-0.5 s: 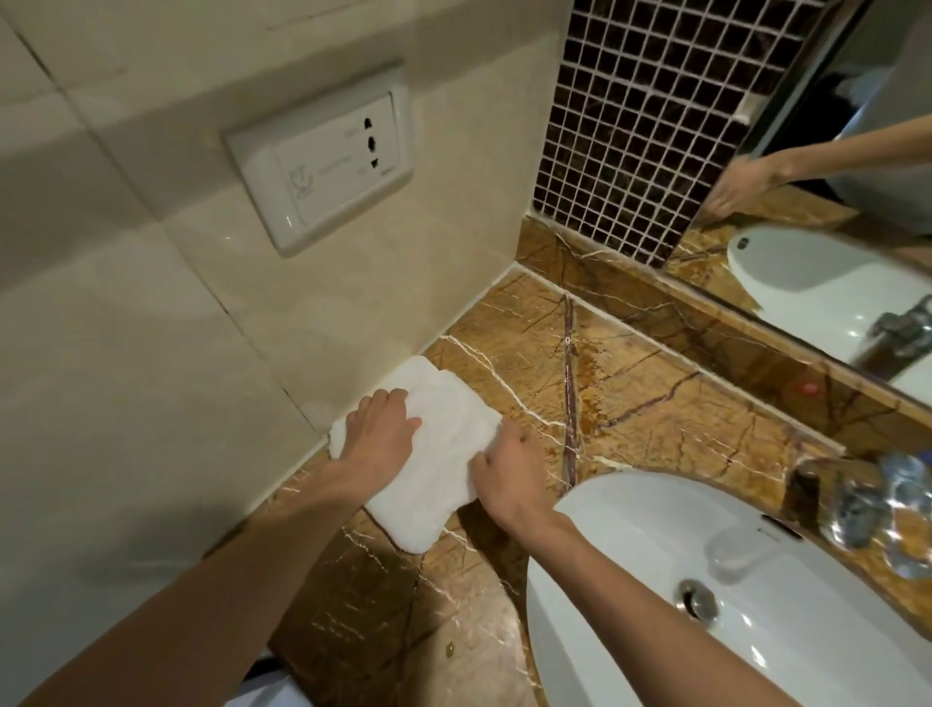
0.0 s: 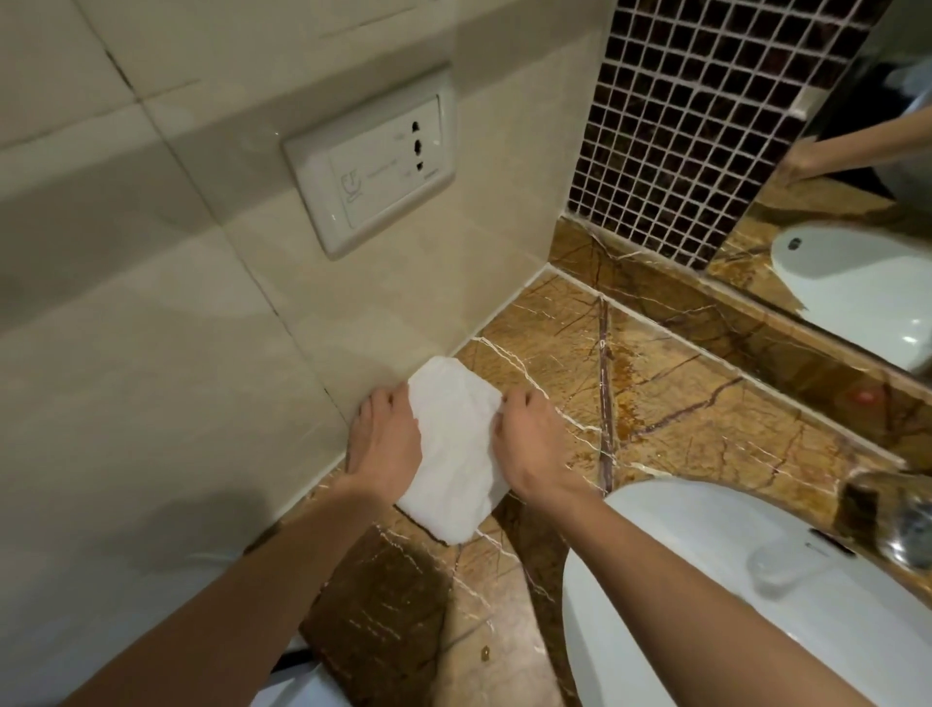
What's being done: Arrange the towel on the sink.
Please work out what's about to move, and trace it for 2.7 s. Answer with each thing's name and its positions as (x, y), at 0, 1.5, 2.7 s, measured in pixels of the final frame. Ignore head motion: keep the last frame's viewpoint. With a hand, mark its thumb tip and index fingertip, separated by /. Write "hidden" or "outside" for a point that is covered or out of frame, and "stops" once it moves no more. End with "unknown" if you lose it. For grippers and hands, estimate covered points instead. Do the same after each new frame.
white folded towel: (444, 448) (446, 446) (450, 467)
left hand: (411, 414)/(400, 381) (455, 466)/(446, 415) (436, 440)/(429, 415)
right hand: (515, 419)/(511, 397) (477, 475)/(484, 426) (514, 442)/(518, 432)

